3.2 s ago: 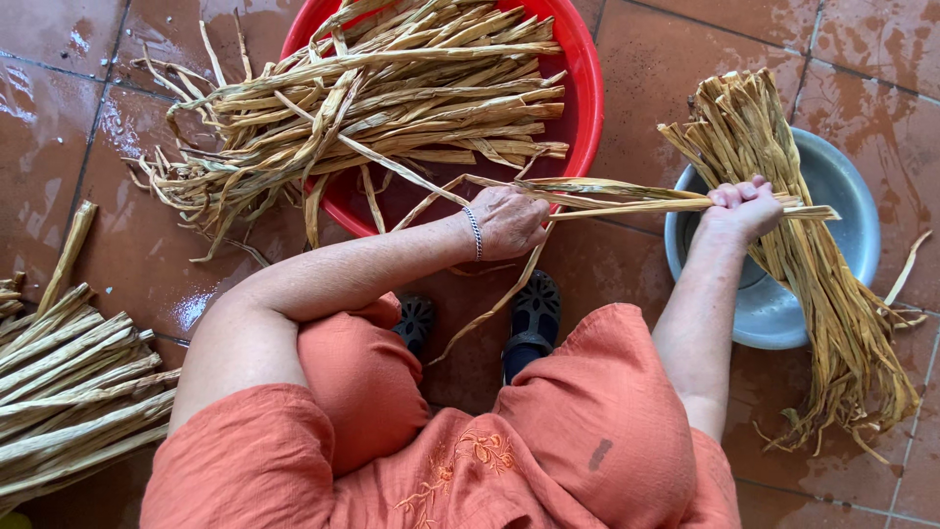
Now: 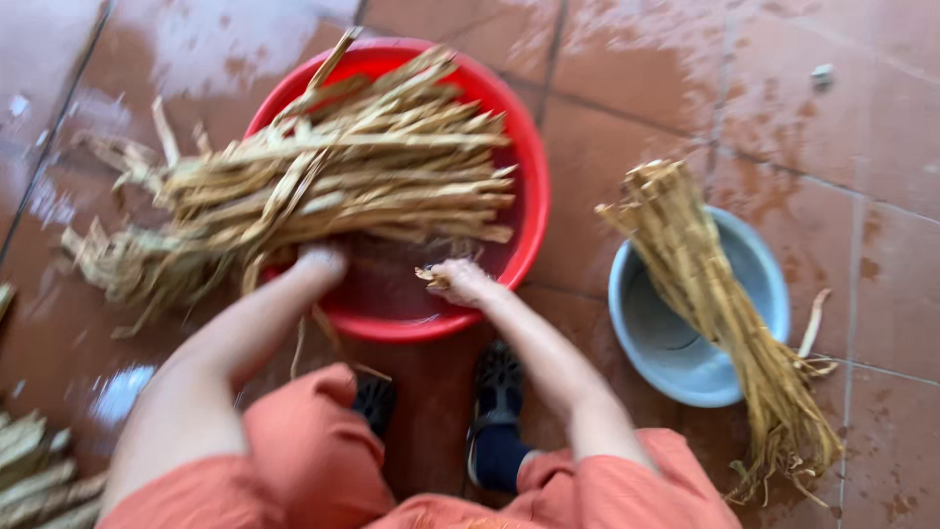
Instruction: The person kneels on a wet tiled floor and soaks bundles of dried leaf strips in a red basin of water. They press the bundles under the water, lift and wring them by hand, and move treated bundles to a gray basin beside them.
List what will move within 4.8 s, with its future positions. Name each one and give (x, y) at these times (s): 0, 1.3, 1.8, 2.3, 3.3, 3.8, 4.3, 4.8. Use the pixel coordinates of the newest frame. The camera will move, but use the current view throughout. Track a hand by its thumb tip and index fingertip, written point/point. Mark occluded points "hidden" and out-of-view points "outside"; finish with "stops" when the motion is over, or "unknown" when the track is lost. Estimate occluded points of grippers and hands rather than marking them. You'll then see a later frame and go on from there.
small bunch of dried leaf strips: (426, 275) (436, 255) (431, 260) (475, 227) (642, 228) (675, 262) (700, 287) (719, 308)
left hand: (350, 267)/(348, 261) (453, 236)/(453, 234) (458, 218)/(458, 224) (502, 211)/(499, 156) (408, 236)/(412, 226) (366, 261)/(357, 255) (363, 279)/(355, 273) (368, 284)/(361, 278)
right hand: (426, 283)/(426, 277) (540, 157)/(512, 144) (532, 176)/(513, 142) (475, 202)/(471, 187) outside/(908, 183) unknown

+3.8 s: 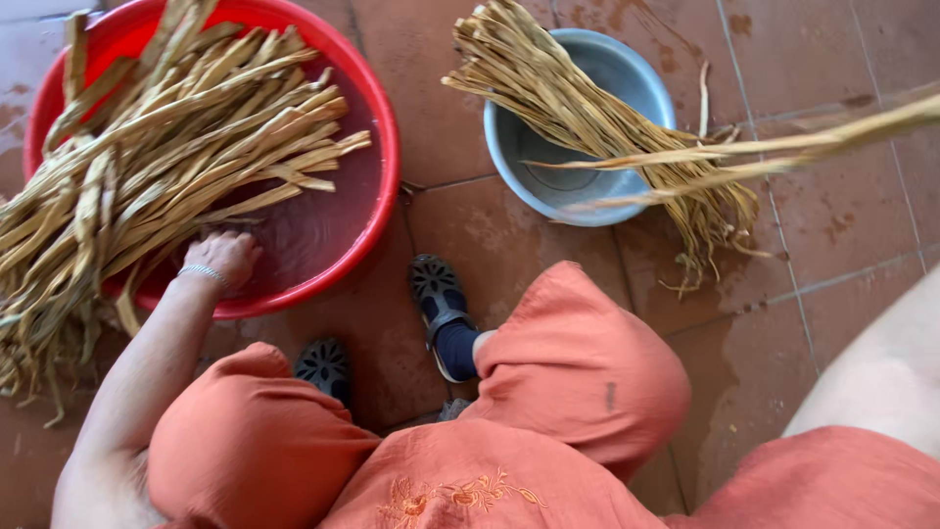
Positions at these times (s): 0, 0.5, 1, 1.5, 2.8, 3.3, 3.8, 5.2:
small bunch of dried leaf strips: (524, 93) (570, 111) (605, 125) (589, 112) hidden hidden hidden hidden
small bunch of dried leaf strips: hidden hidden hidden hidden (216, 303) (208, 272) (188, 248) (257, 306)
left hand: (262, 247)/(252, 246) (269, 265)/(260, 264) (276, 267)/(269, 266) (191, 180)/(177, 158) (323, 232)/(304, 204) (309, 222)/(301, 202) (264, 221)/(269, 199) (305, 227)/(305, 218)

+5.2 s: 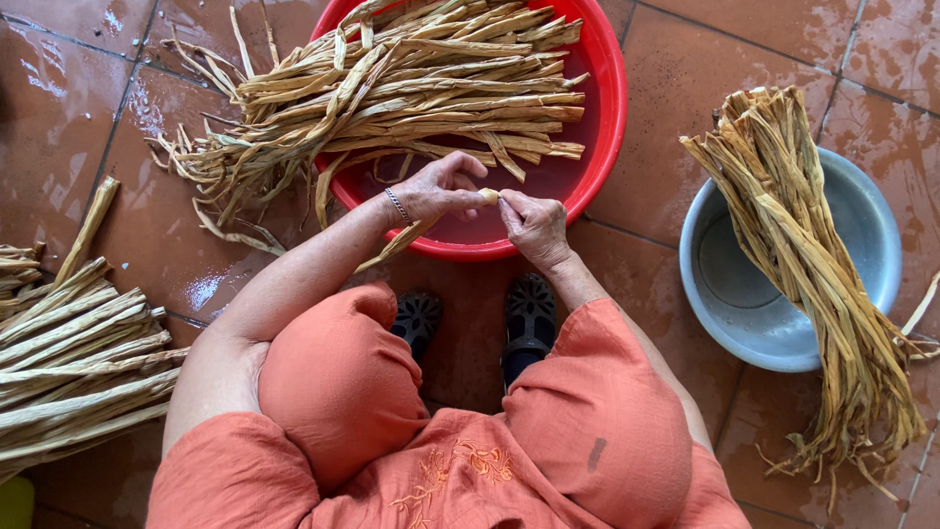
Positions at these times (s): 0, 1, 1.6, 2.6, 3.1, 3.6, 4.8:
small bunch of dried leaf strips: (404, 238) (405, 237) (457, 176) (547, 217) (545, 223) (544, 235) (455, 201)
left hand: (481, 197)/(482, 188) (488, 191)/(486, 190) (455, 180)/(458, 183) (535, 225)/(533, 227) (517, 231)/(511, 230) (491, 243)/(482, 239) (404, 196)/(404, 192)
right hand: (500, 199)/(500, 194) (491, 200)/(493, 204) (595, 158)/(596, 145) (673, 161)/(650, 171) (744, 168)/(717, 176) (803, 194)/(776, 195) (565, 161)/(557, 155)

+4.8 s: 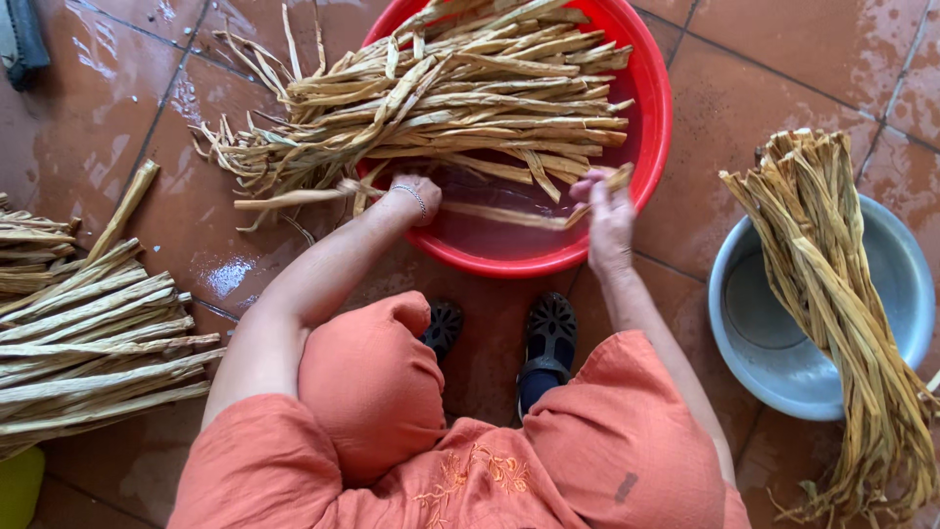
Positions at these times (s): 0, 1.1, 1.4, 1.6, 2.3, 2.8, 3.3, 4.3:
small bunch of dried leaf strips: (485, 213) (505, 237) (507, 243) (510, 246) (565, 228) (565, 216) (502, 209) (490, 227)
left hand: (433, 204)/(433, 199) (458, 243)/(460, 235) (518, 202)/(517, 184) (551, 192)/(557, 187) (554, 239)/(543, 237) (487, 235)/(481, 228) (448, 176)/(454, 166) (471, 241)/(468, 229)
right hand: (600, 184)/(592, 178) (579, 174)/(567, 163) (557, 185)/(549, 171) (562, 190)/(550, 178) (672, 169)/(654, 179) (785, 217)/(773, 216) (572, 184)/(575, 168) (563, 174)/(555, 168)

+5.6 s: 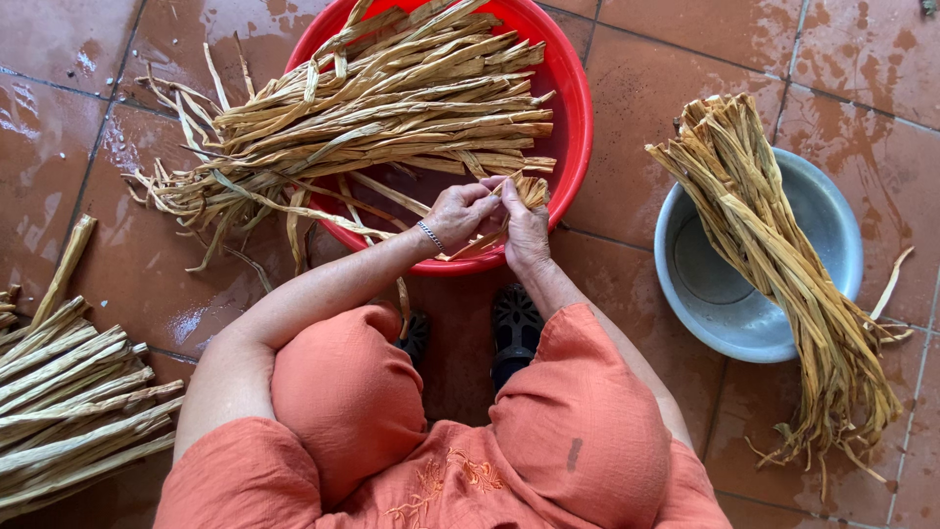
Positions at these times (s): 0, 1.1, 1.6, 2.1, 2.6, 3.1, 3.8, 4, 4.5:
small bunch of dried leaf strips: (463, 242) (506, 214) (516, 207) (560, 204) (566, 198) (448, 211) (465, 235) (472, 235) (476, 234)
left hand: (497, 199)/(500, 204) (496, 230)/(492, 236) (484, 239)/(478, 240) (445, 253)/(446, 248) (454, 223)/(472, 158) (373, 227)/(372, 212) (429, 155)/(429, 148) (438, 159)/(437, 151) (477, 215)/(477, 211)
right hand: (510, 182)/(499, 182) (622, 155)/(608, 160) (681, 156)/(664, 159) (782, 187)/(772, 182) (782, 150)/(764, 150) (562, 164)/(557, 163) (489, 195)/(486, 190) (516, 174)/(511, 173) (531, 175)/(525, 165)

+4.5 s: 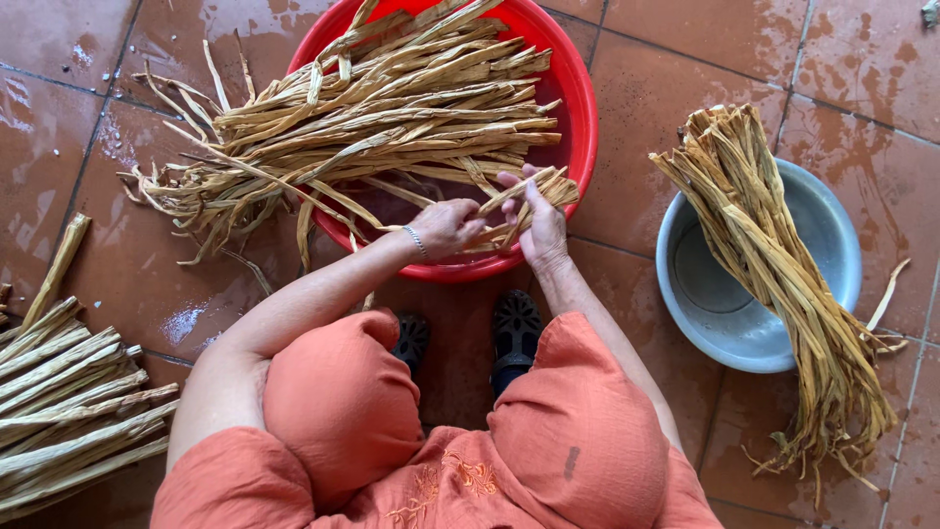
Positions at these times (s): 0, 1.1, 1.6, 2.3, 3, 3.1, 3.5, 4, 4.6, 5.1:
small bunch of dried leaf strips: (477, 240) (514, 224) (529, 213) (566, 204) (561, 242) (545, 239) (446, 243) (436, 250) (465, 238) (469, 247)
left hand: (478, 220)/(478, 216) (501, 243)/(492, 241) (478, 249)/(467, 244) (401, 240)/(397, 232) (514, 251)/(562, 199) (516, 251)/(545, 220) (419, 240)/(400, 236) (431, 185)/(433, 177) (464, 160)/(459, 161) (500, 197)/(499, 199)
right hand: (534, 182)/(528, 171) (628, 174)/(622, 172) (693, 183)/(692, 177) (786, 181)/(785, 174) (660, 159)/(646, 162) (690, 148)/(674, 148) (498, 199)/(493, 195) (492, 226)/(487, 224) (545, 163)/(537, 163) (517, 187)/(518, 183)

